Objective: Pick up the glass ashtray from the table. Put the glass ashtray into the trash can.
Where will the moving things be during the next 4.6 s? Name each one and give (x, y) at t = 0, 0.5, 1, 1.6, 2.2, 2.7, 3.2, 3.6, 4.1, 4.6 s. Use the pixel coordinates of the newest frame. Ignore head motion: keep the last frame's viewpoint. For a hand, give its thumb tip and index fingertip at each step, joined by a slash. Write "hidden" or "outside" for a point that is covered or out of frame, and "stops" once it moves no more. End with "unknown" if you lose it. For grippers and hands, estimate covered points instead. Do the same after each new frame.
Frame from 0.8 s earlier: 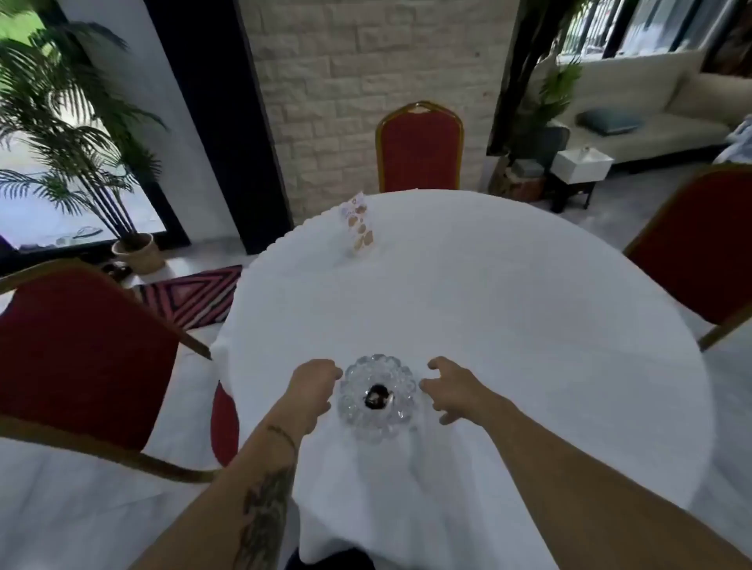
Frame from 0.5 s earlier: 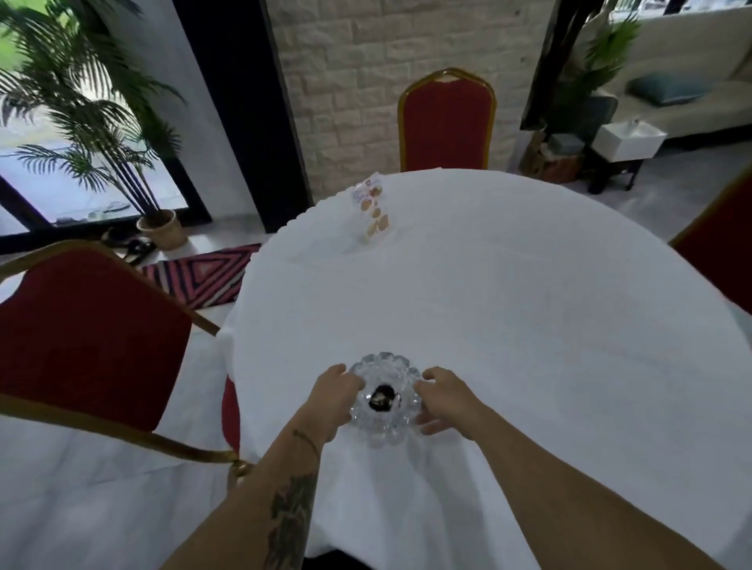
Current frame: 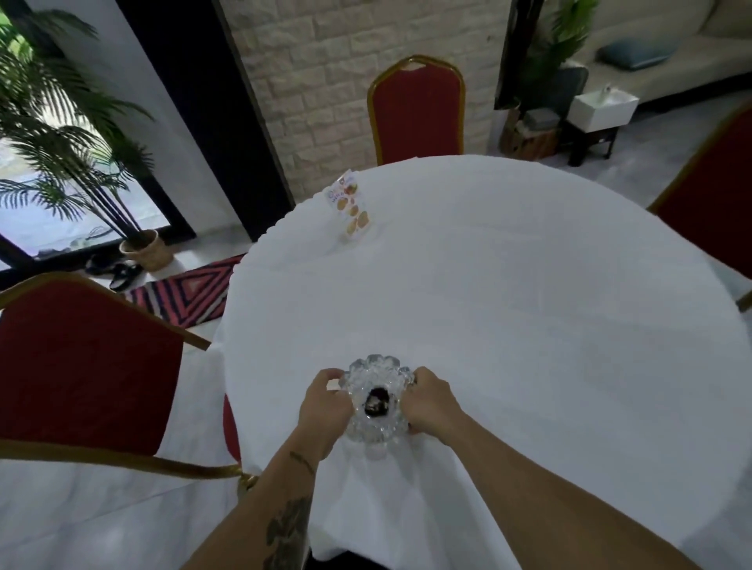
scalloped glass ashtray: (377, 398) (329, 459) outside outside outside outside outside outside stops
left hand: (347, 404)/(350, 380) (289, 480)/(299, 440) outside outside outside outside/(334, 569) outside outside outside outside
right hand: (408, 399)/(406, 393) (369, 472)/(362, 419) outside outside outside/(359, 569) outside outside outside outside outside

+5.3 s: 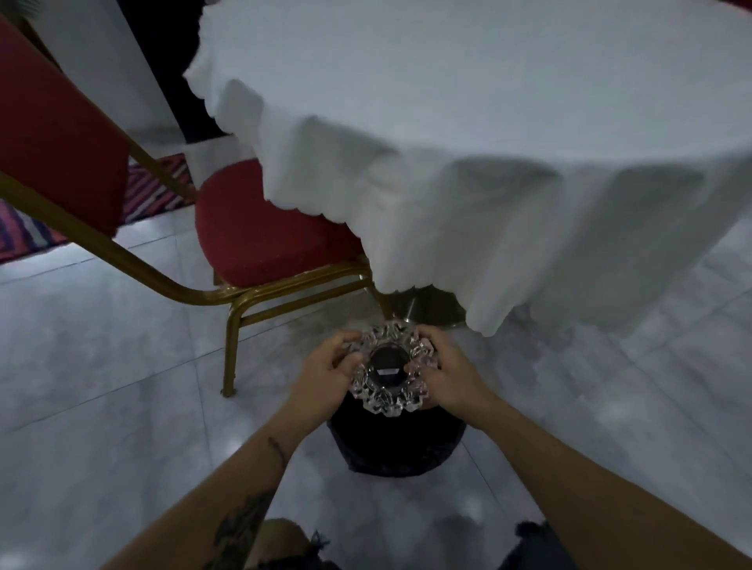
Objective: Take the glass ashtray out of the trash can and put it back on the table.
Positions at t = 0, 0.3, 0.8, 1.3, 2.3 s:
scalloped glass ashtray: (390, 367) (386, 333) (357, 29) outside (501, 16)
left hand: (356, 353)/(365, 338) (337, 306)/(346, 289) outside outside (457, 25)/(484, 14)
right hand: (412, 366)/(404, 333) (420, 332)/(404, 278) (476, 52)/outside outside (555, 0)/(517, 10)

